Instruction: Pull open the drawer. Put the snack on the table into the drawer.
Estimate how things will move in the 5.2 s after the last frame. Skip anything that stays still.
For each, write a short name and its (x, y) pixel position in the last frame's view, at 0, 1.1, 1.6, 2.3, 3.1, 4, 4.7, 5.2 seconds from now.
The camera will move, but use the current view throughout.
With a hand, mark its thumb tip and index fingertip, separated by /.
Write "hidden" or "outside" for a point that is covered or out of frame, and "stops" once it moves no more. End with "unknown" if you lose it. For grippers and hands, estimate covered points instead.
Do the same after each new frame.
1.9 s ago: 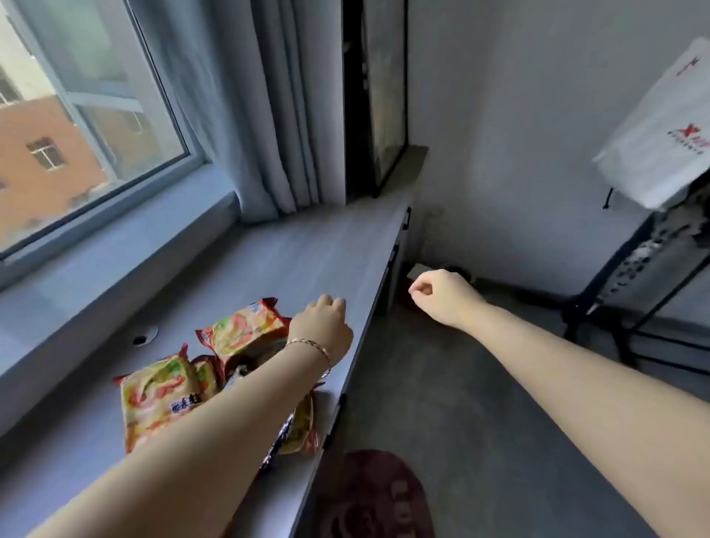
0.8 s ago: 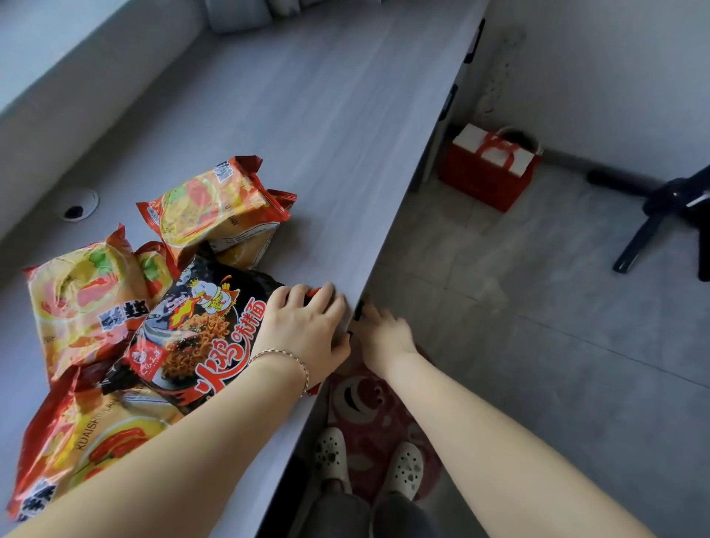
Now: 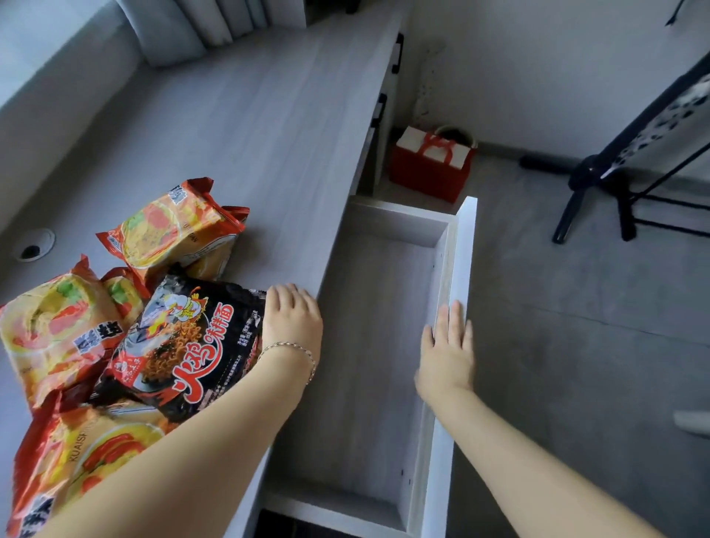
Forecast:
grey wooden drawer: (377, 366) (436, 350) stops
black noodle packet: (186, 346) (191, 339) (218, 342) (356, 333) (406, 336) (411, 329) stops
orange noodle packet: (260, 355) (260, 355) (249, 385) (433, 357) (461, 320) (449, 327) stops
orange noodle packet: (169, 231) (169, 231) (169, 231) (169, 231) (169, 231) (204, 213) (393, 258) (483, 324)
orange noodle packet: (211, 255) (211, 255) (211, 255) (211, 255) (211, 255) (186, 270) (328, 310) (403, 335)
left hand: (307, 321)/(298, 280) (254, 313)/(248, 272) (211, 367)/(135, 307) (359, 336)/(314, 328) (393, 323)/(376, 309) (174, 222)/(162, 234) (338, 262)/(335, 288) (401, 302)/(374, 313)
right hand: (422, 359)/(429, 315) (351, 318)/(348, 303) (226, 363)/(270, 303) (418, 304)/(422, 305) (458, 324)/(462, 319) (172, 217)/(218, 225) (402, 264)/(395, 264) (480, 327)/(502, 332)

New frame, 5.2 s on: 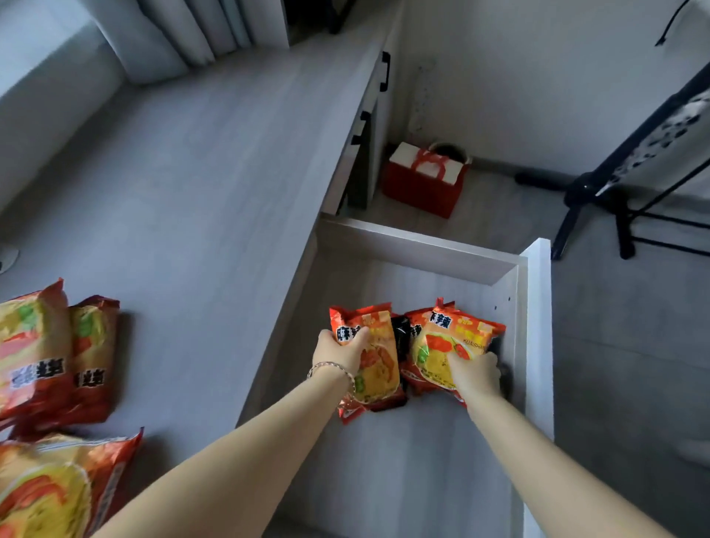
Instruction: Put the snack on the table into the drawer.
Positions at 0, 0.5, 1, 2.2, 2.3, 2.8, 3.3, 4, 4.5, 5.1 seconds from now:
orange noodle packet: (368, 361) (340, 391) stops
orange noodle packet: (28, 355) (28, 355) (40, 343) (385, 383) stops
orange noodle packet: (91, 355) (91, 355) (91, 355) (186, 344) (219, 346) (373, 331) (367, 329) stops
orange noodle packet: (55, 488) (55, 488) (55, 488) (55, 488) (55, 488) (42, 520) (35, 535) (252, 422) (442, 361) (447, 389)
orange noodle packet: hidden hidden outside outside outside outside (120, 534) outside (329, 439) (341, 502)
left hand: (366, 325)/(341, 336) (275, 334)/(283, 338) (73, 365)/outside (235, 370)/(182, 282) (262, 390)/(201, 280) outside/(96, 432) outside/(86, 450) (219, 353)/(273, 377) (340, 426)/(323, 403) (340, 493)/(342, 462)
right hand: (451, 353)/(474, 358) (369, 333)/(361, 326) (135, 368)/(138, 363) (273, 299)/(312, 293) (213, 323)/(245, 310) (396, 325)/(409, 342) (229, 412)/(243, 380) (259, 380)/(273, 375) (454, 342)/(449, 352) (361, 443)/(367, 416)

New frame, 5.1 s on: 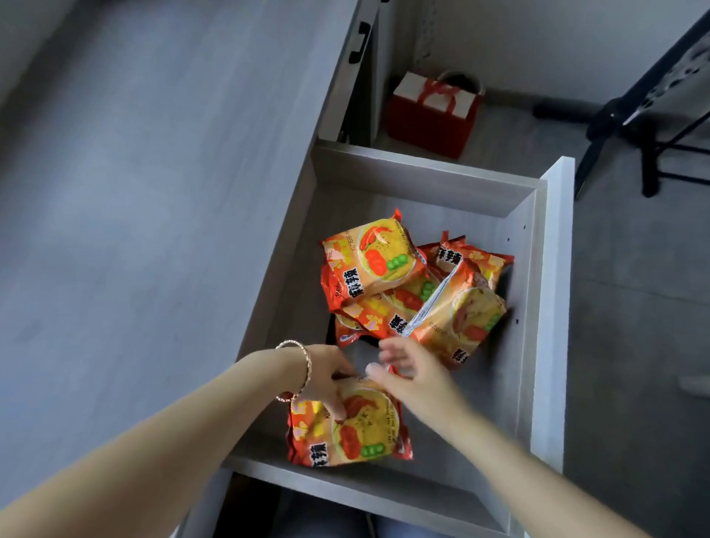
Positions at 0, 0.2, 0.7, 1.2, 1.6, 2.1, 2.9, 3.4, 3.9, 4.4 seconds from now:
orange noodle packet: (372, 261) (372, 261) (372, 261) (372, 261) (372, 261) (372, 261) (372, 261) (358, 261) (338, 311) (388, 421)
orange noodle packet: (457, 316) (457, 316) (457, 316) (477, 362) (463, 374) (351, 402) (294, 415) (300, 411) (285, 398) (285, 398)
orange noodle packet: (346, 422) (342, 414) (296, 403) (286, 405) (259, 402) (259, 402) hidden hidden hidden hidden
left hand: (346, 417)/(348, 391) (350, 404)/(344, 374) (298, 391)/(308, 355) (307, 414)/(308, 373) (328, 381)/(331, 351) (347, 379)/(334, 368) (326, 397)/(305, 359) (323, 367)/(307, 359) (341, 292)/(313, 269) (354, 398)/(367, 382)
right hand: (365, 370)/(371, 345) (357, 405)/(366, 385) (319, 405)/(319, 401) (427, 378)/(417, 345) (467, 431)/(449, 386) (355, 392)/(359, 358) (326, 366)/(330, 368) (373, 234)/(407, 206) (362, 317)/(380, 269) (410, 410)/(412, 395)

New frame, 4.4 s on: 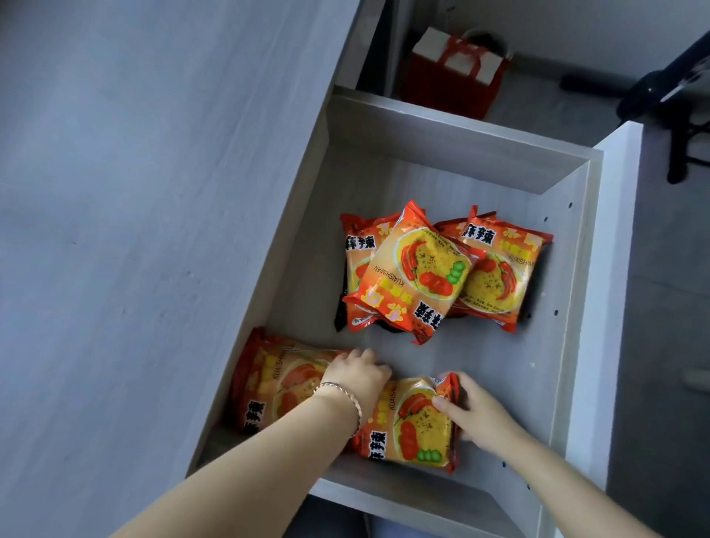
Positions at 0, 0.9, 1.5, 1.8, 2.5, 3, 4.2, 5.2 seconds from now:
orange noodle packet: (499, 270) (499, 270) (499, 270) (499, 270) (499, 270) (499, 270) (499, 270) (299, 288)
orange noodle packet: (366, 261) (366, 261) (366, 261) (366, 261) (408, 225) (425, 196) (320, 288) hidden
orange noodle packet: (414, 272) (407, 272) (423, 409) (397, 421) (396, 429) stops
orange noodle packet: (408, 419) (396, 442) (396, 442) hidden hidden hidden hidden hidden
left hand: (365, 386)/(378, 369) (369, 292)/(346, 291) (421, 368)/(418, 348) (391, 380)/(383, 357) (387, 269)/(359, 264) (395, 228)/(375, 226) (353, 319)/(346, 278) (306, 324)/(259, 290)
right hand: (427, 402)/(428, 386) (422, 298)/(425, 299) (432, 360)/(432, 333) (414, 382)/(410, 366) (397, 304)/(406, 302) (416, 282)/(415, 289) (412, 276)/(436, 237) (306, 330)/(312, 258)

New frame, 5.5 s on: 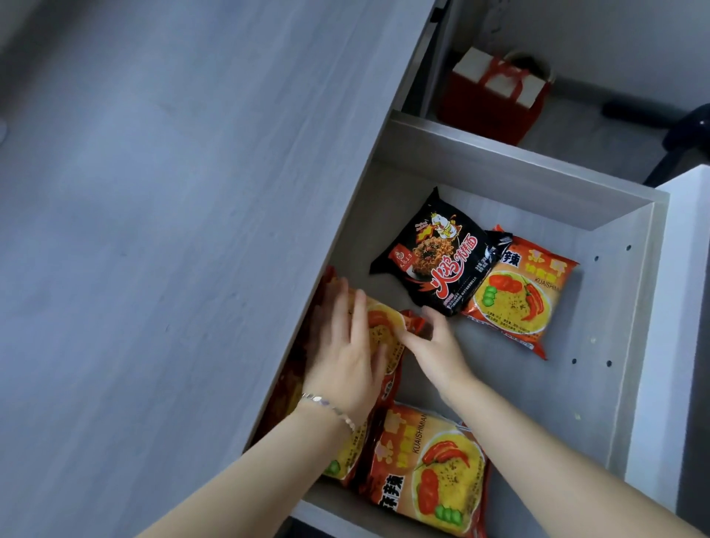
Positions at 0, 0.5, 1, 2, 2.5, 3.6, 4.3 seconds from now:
black noodle packet: (439, 253) (439, 253) (439, 253) (439, 253) (439, 253) (380, 245) (389, 256)
orange noodle packet: (519, 293) (519, 293) (519, 293) (440, 373) (433, 375) (429, 366) (429, 366)
orange noodle packet: (364, 338) (349, 341) (351, 342) (352, 349) (352, 349) (335, 342) (335, 342)
left hand: (387, 337)/(360, 281) (378, 359)/(365, 292) (381, 344)/(370, 295) (382, 345)/(366, 299) (381, 347)/(364, 300) (354, 207)/(346, 158) (352, 205)/(344, 157)
right hand: (391, 324)/(415, 301) (387, 320)/(375, 310) (442, 298)/(448, 293) (426, 411)/(423, 323) (438, 414)/(419, 333) (406, 251)/(403, 245) (420, 260)/(412, 252)

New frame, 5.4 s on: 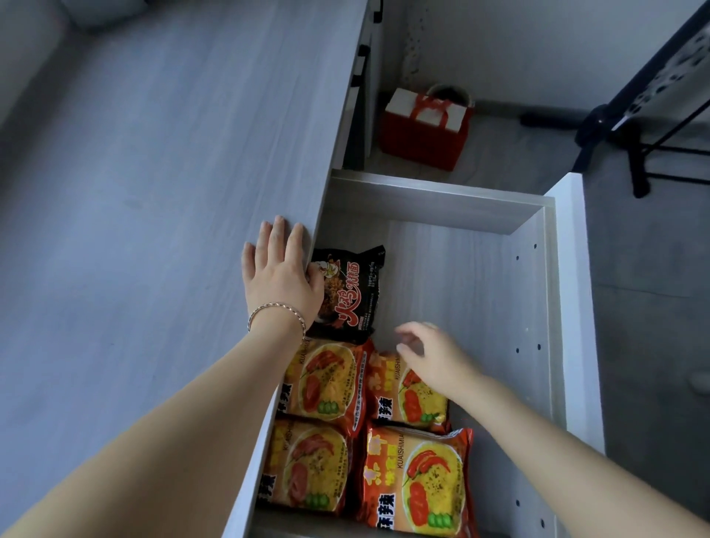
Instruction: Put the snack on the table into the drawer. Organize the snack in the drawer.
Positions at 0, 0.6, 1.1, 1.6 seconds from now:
grey wooden drawer: (427, 355) (428, 377) (418, 364) (310, 323)
left hand: (312, 259)/(296, 219) (304, 313)/(281, 264) (301, 313)/(281, 268) (292, 310)/(282, 276)
right hand: (396, 343)/(392, 326) (520, 329)/(523, 296) (498, 324)/(537, 291) (342, 307)/(319, 276)

